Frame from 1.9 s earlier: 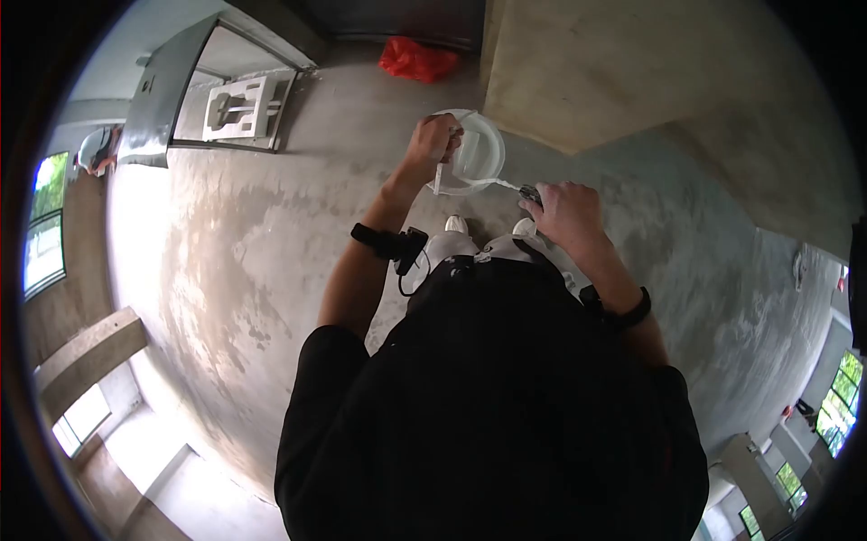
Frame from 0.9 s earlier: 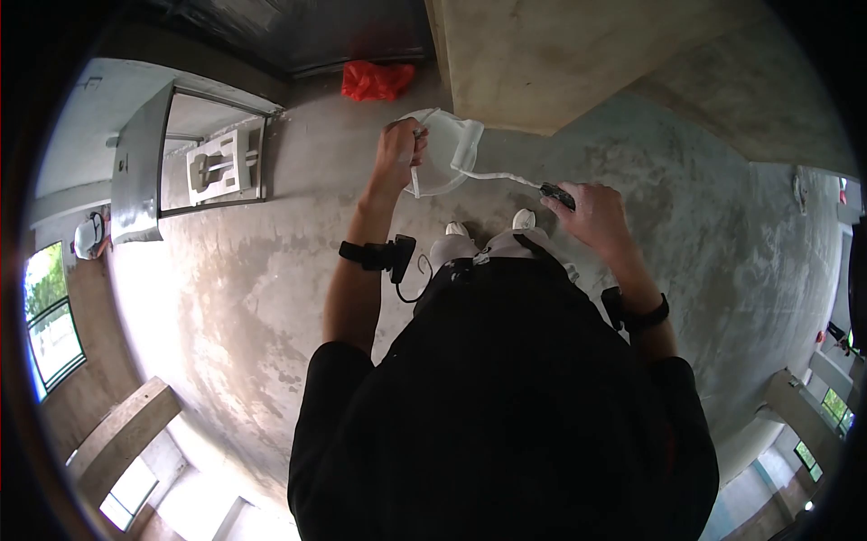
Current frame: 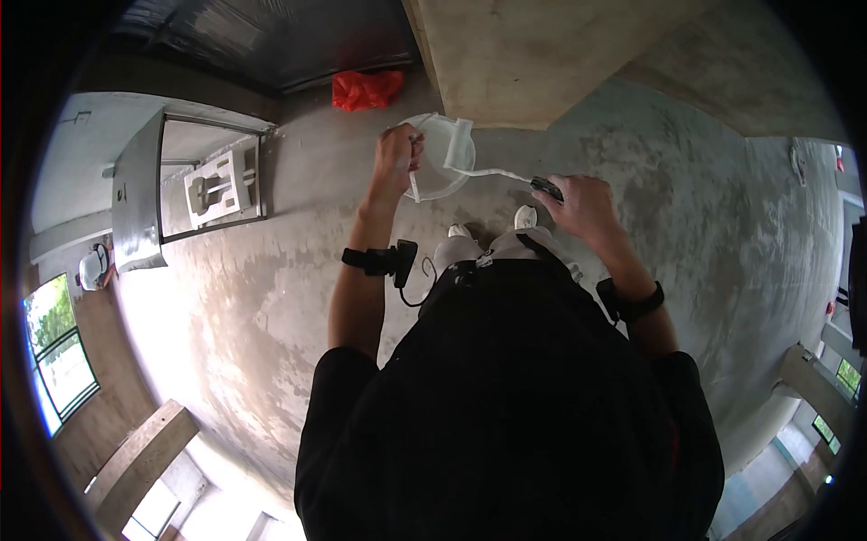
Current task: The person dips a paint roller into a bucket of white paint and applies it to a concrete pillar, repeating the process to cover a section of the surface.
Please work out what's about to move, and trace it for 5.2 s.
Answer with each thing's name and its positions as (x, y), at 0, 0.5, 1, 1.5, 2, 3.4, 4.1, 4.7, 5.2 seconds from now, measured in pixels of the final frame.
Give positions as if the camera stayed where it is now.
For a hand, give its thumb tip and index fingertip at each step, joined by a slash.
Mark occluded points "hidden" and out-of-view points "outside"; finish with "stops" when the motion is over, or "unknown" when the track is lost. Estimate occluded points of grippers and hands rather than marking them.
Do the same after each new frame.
white paint bucket: (433, 157) (436, 158) (433, 154) (439, 155) (440, 148) (443, 146) (447, 137) (425, 146) (400, 171)
paint roller with black handle: (493, 172) (490, 167) (507, 170) (497, 159) (514, 149) (508, 152) (540, 153) (557, 108) outside
left hand: (414, 131)/(418, 140) (420, 131)/(424, 140) (417, 128)/(422, 136) (421, 127)/(426, 135) (421, 122)/(426, 130) (423, 120)/(428, 129) (423, 109)/(425, 117) (406, 121)/(410, 130) (391, 148)/(388, 159)
right hand: (540, 194)/(555, 191) (536, 192)/(551, 188) (553, 195)/(567, 192) (538, 186)/(553, 186) (550, 176)/(562, 176) (542, 183)/(554, 185) (570, 191)/(578, 194) (590, 160)/(588, 172) (592, 55)/(581, 67)

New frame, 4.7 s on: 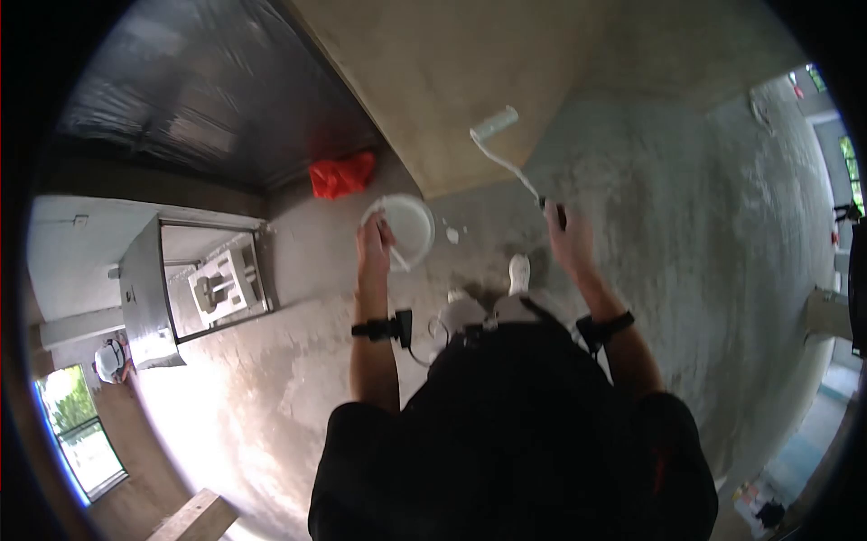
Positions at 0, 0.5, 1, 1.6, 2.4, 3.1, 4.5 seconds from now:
white paint bucket: (400, 231) (382, 259) (371, 267) (348, 263) (320, 250) (328, 257) (331, 258)
paint roller with black handle: (508, 165) (456, 44) outside outside (399, 10) hidden (417, 92)
left hand: (378, 211)/(382, 219) (370, 238)/(369, 250) (343, 247)/(350, 258) (334, 239)/(336, 250) (310, 227)/(311, 238) (318, 228)/(320, 238) (320, 232)/(323, 244)
right hand: (550, 206)/(552, 216) (514, 112)/(511, 125) (486, 53)/(480, 65) (447, 51)/(436, 75) (430, 79)/(426, 107) outside (429, 147)/(424, 169)

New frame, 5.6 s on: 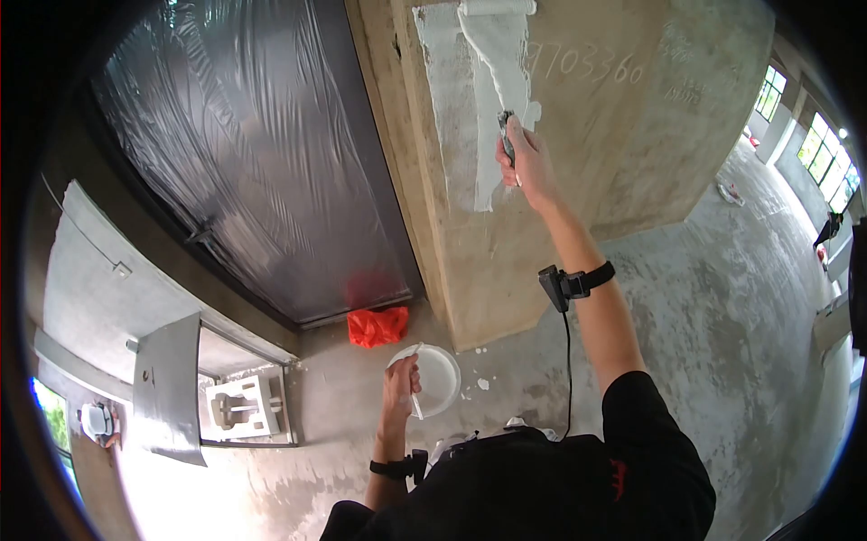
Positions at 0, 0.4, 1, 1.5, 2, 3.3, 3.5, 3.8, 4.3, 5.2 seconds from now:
paint roller with black handle: (489, 65) (489, 123) (487, 246) (471, 258) (459, 156) (455, 213) (446, 168) (434, 84) (441, 118) (503, 231)
right hand: (514, 120)/(506, 151) (510, 174)/(503, 205) (505, 285)/(504, 309) (487, 298)/(486, 317) (483, 210)/(479, 239) (476, 262)/(473, 285) (467, 224)/(464, 250) (459, 140)/(455, 179) (463, 173)/(461, 208) (515, 272)/(511, 289)

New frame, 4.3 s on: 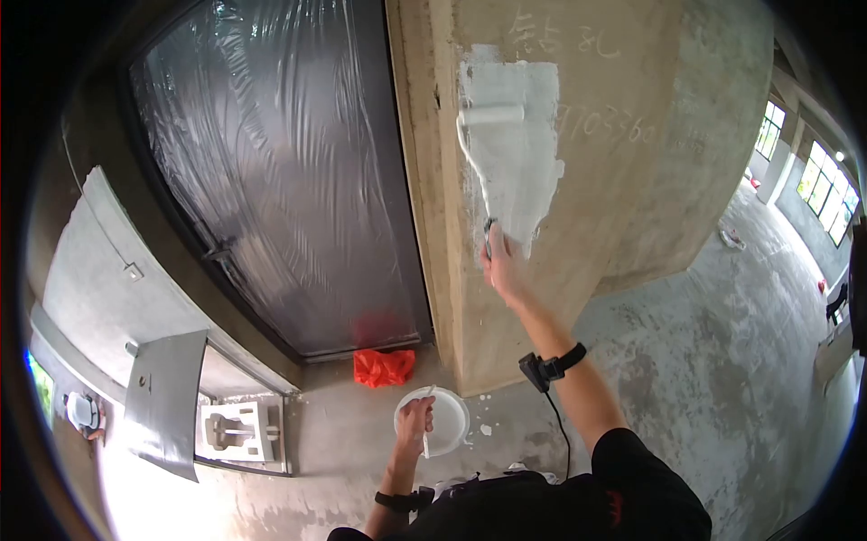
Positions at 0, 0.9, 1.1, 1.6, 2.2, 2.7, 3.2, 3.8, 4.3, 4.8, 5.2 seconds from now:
white paint bucket: (432, 421) (442, 427) (446, 426) (456, 423) (461, 418) (469, 416) stops
paint roller with black handle: (478, 172) (522, 281) (526, 250) (558, 130) (537, 246) (524, 299) (544, 174) (532, 239) (519, 311) (524, 254) (522, 144)
left hand: (431, 399)/(427, 408) (438, 403)/(436, 411) (438, 403)/(437, 412) (445, 400)/(445, 410) (451, 396)/(450, 406) (456, 394)/(455, 404) (460, 396)/(458, 406) (453, 394)/(452, 403) stops
right hand: (496, 225)/(491, 257) (532, 320)/(527, 336) (536, 294)/(529, 314) (570, 180)/(560, 207) (549, 286)/(543, 311) (536, 332)/(534, 348) (559, 224)/(556, 254) (547, 278)/(536, 303) (534, 340)/(527, 360) (540, 295)/(538, 314) (534, 197)/(531, 228)

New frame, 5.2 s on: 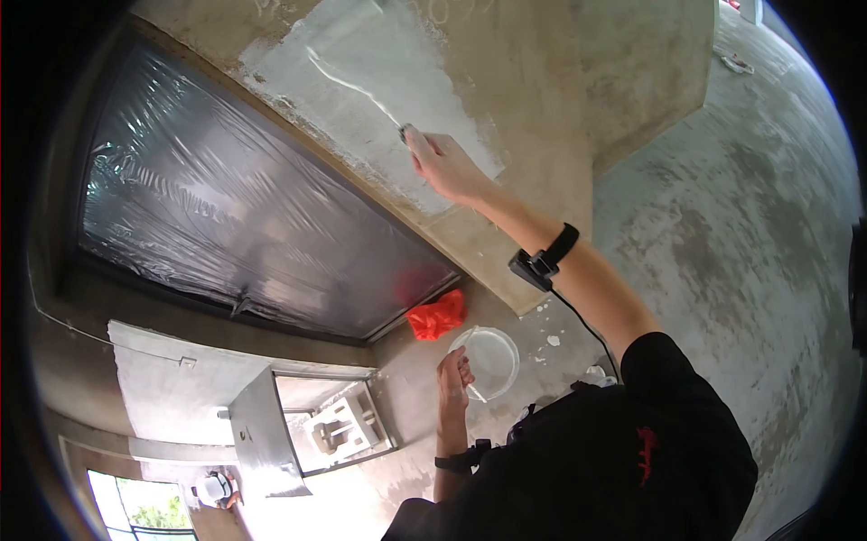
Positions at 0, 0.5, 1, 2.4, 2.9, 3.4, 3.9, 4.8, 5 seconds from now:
white paint bucket: (482, 364) (480, 368) (481, 367) (453, 380) stops
paint roller with black handle: (362, 92) (428, 181) (482, 241) (437, 155) (486, 239) (416, 159) (372, 138) (479, 253) (445, 206)
left hand: (459, 348)/(463, 360) (458, 349)/(461, 359) (458, 350)/(461, 360) (440, 360)/(441, 370) (446, 365)/(446, 375) stops
right hand: (410, 134)/(431, 166) (467, 222)/(476, 242) (509, 274)/(516, 292) (468, 218)/(476, 221) (507, 287)/(514, 290) (450, 220)/(459, 228) (412, 199)/(425, 205) (499, 296)/(504, 301) (472, 259)/(480, 264)

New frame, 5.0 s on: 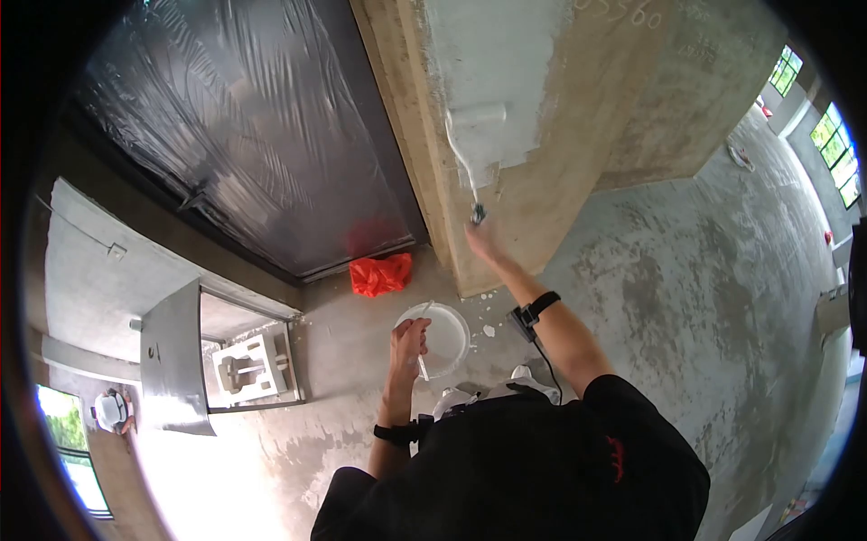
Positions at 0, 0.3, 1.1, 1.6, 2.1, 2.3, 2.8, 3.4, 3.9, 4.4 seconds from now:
white paint bucket: (432, 341) (425, 341) (431, 341) (426, 349) (414, 351) (411, 351) (405, 351) (406, 353) (408, 349) (414, 354)
paint roller with black handle: (465, 162) (452, 52) (451, 159) (466, 230) (448, 119) (440, 52) (442, 32) (475, 219) (507, 242) (509, 195)
left hand: (426, 320)/(422, 331) (421, 320)/(417, 331) (426, 324)/(421, 334) (420, 330)/(416, 339) (411, 332)/(406, 342) (408, 332)/(402, 341) (403, 332)/(399, 341) stops
right hand: (470, 222)/(477, 229) (460, 126)/(465, 136) (464, 221)/(469, 227) (475, 277)/(476, 282) (454, 183)/(459, 191) (442, 133)/(448, 143) (441, 110)/(448, 122) (483, 267)/(486, 272) (504, 295)/(505, 299) (509, 247)/(515, 255)

